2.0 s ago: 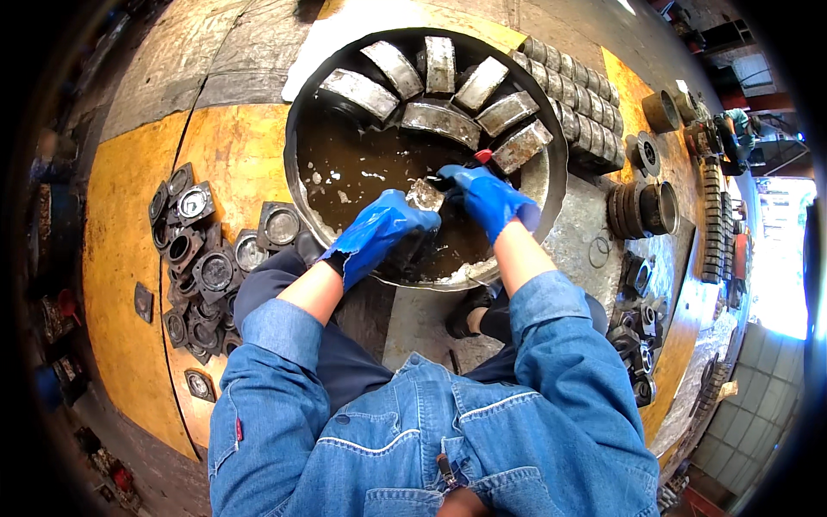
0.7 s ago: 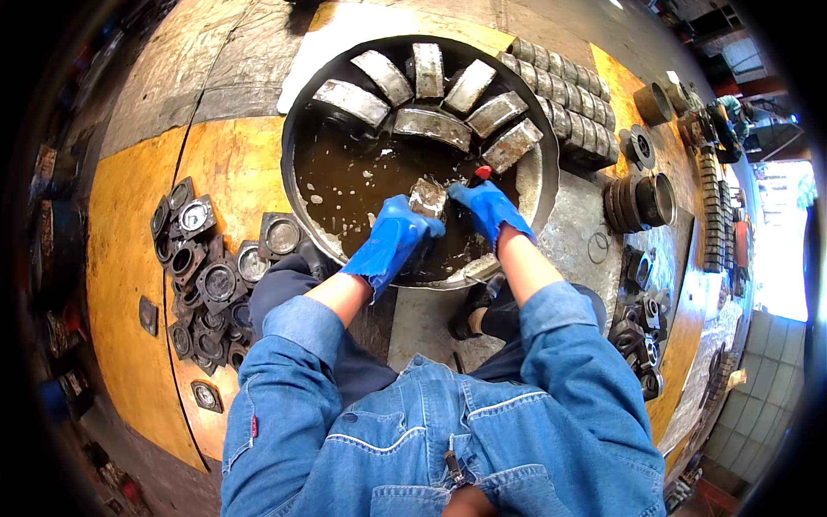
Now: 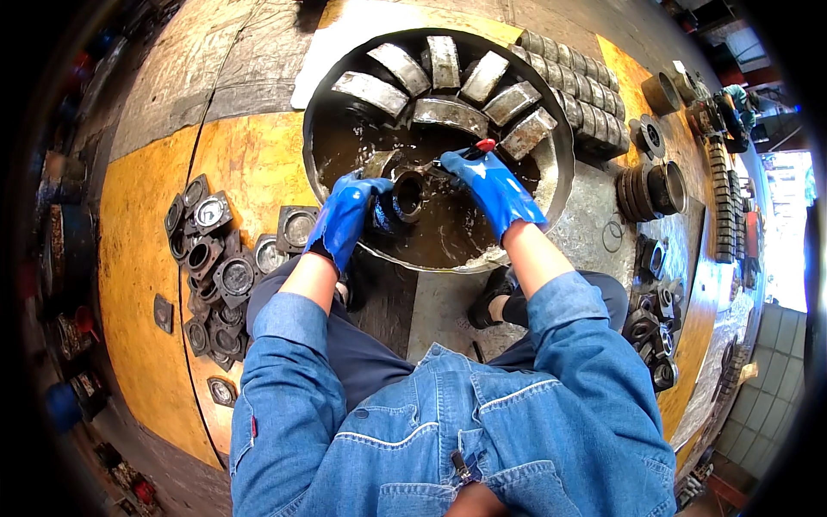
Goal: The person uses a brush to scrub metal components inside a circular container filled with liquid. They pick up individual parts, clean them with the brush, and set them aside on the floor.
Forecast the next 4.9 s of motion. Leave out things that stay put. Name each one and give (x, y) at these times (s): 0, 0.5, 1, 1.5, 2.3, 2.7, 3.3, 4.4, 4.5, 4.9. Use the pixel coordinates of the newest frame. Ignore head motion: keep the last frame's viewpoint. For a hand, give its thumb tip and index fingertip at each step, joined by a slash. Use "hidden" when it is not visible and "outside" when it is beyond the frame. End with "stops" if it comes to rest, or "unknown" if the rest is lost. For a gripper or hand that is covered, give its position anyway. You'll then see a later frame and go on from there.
brush with red-tipped handle: (455, 159) (451, 159) (462, 170) (404, 200) (441, 191) (432, 208) (442, 191) (429, 201) (429, 188) (484, 189)
left hand: (383, 189)/(394, 179) (382, 180)/(390, 184) (375, 179)/(393, 184) (364, 176)/(373, 163) (371, 176)/(379, 158) (377, 180)/(383, 168) (384, 169)/(388, 169) (393, 170)/(392, 174) (400, 177)/(389, 171) (385, 177)/(386, 161)
right hand: (445, 155)/(448, 157) (443, 152)/(446, 161) (454, 170)/(455, 181) (388, 200)/(387, 197) (417, 199)/(416, 191) (421, 209)/(407, 198) (433, 198)/(435, 209) (429, 198)/(417, 188) (424, 189)/(423, 180) (478, 180)/(465, 189)

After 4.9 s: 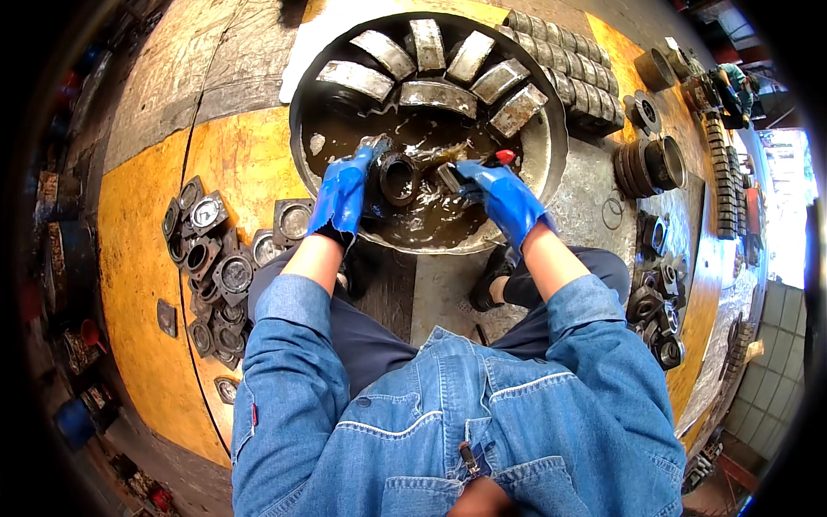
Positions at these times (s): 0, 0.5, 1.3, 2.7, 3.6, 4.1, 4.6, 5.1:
brush with red-tipped handle: (474, 169) (442, 140) (466, 155) (394, 202) (457, 170) (471, 166) (431, 216) (474, 163)
metal block with round bore: (392, 176) (385, 177) (390, 175) (377, 172) (410, 179) (438, 175) (414, 178) (415, 184)
left hand: (373, 164)/(373, 148) (363, 148)/(371, 161) (369, 149)/(376, 160) (358, 145)/(371, 163) (431, 154)/(408, 150) (463, 176)/(431, 140) (392, 218)/(380, 172) (399, 220)/(387, 173)
right hand: (467, 160)/(455, 171) (431, 148)/(428, 141) (464, 148)/(460, 159) (384, 201)/(375, 192) (448, 166)/(445, 163) (462, 156)/(457, 155) (416, 219)/(406, 205) (465, 158)/(462, 165)

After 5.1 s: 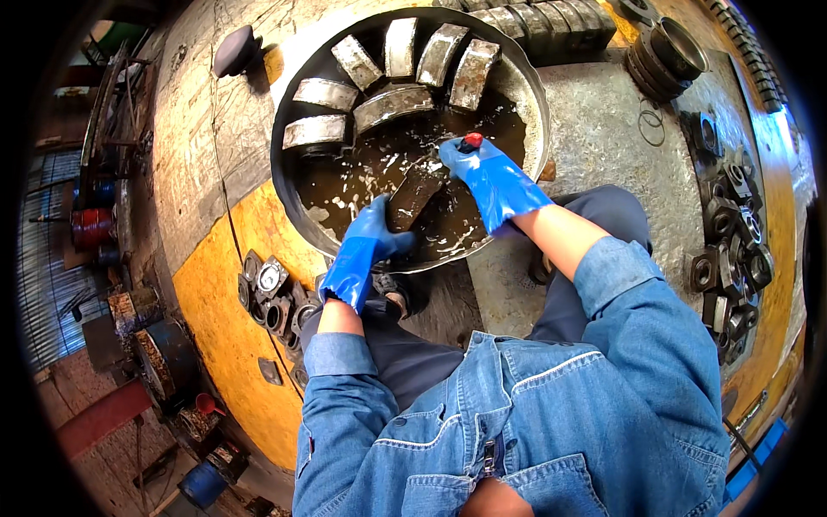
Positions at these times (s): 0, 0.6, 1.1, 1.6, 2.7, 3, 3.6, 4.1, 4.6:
brush with red-tipped handle: (459, 150) (443, 164) (427, 150) (448, 145) (426, 161) (423, 160) (444, 142) (397, 164) (459, 145)
metal block with round bore: (413, 196) (418, 196) (398, 198) (392, 197) (391, 201) (390, 200) (396, 193) (387, 202) (397, 192)
left hand: (410, 238)/(386, 197) (426, 216)/(397, 190) (402, 232)/(367, 213) (397, 238)/(367, 225) (397, 236)/(367, 214) (397, 237)/(369, 211) (396, 237)/(370, 222) stops
right hand: (447, 149)/(448, 157) (425, 166)/(425, 172) (413, 156)/(412, 157) (440, 147)/(439, 155) (420, 170)/(413, 163) (411, 163)/(408, 160) (432, 139)/(436, 152) (385, 172)/(402, 181) (454, 147)/(462, 147)

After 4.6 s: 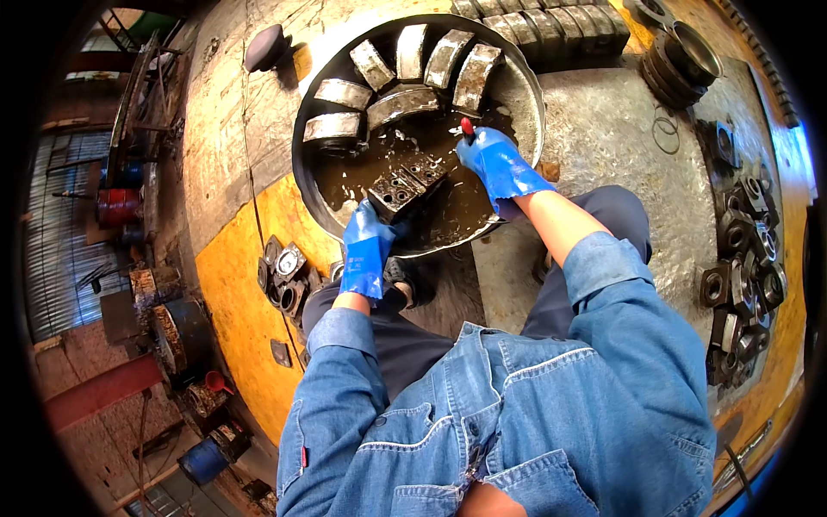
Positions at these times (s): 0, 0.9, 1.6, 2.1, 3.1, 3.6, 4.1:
brush with red-tipped handle: (467, 143) (395, 168) (407, 168) (404, 179) (411, 162) (435, 145) (401, 151)
metal block with round bore: (407, 185) (393, 198) (401, 191) stops
right hand: (461, 144)/(470, 145) (386, 177)/(399, 183) (398, 170)/(405, 169) (400, 178)/(404, 179) (405, 162)/(413, 160) (427, 149)/(438, 145) (393, 152)/(397, 158)

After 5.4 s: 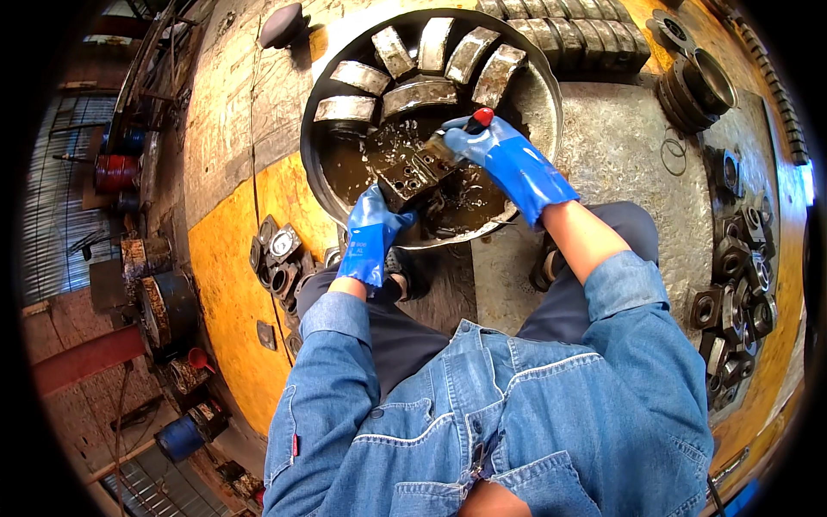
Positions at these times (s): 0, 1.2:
right hand: (456, 137)/(452, 140) (462, 143)/(468, 149)

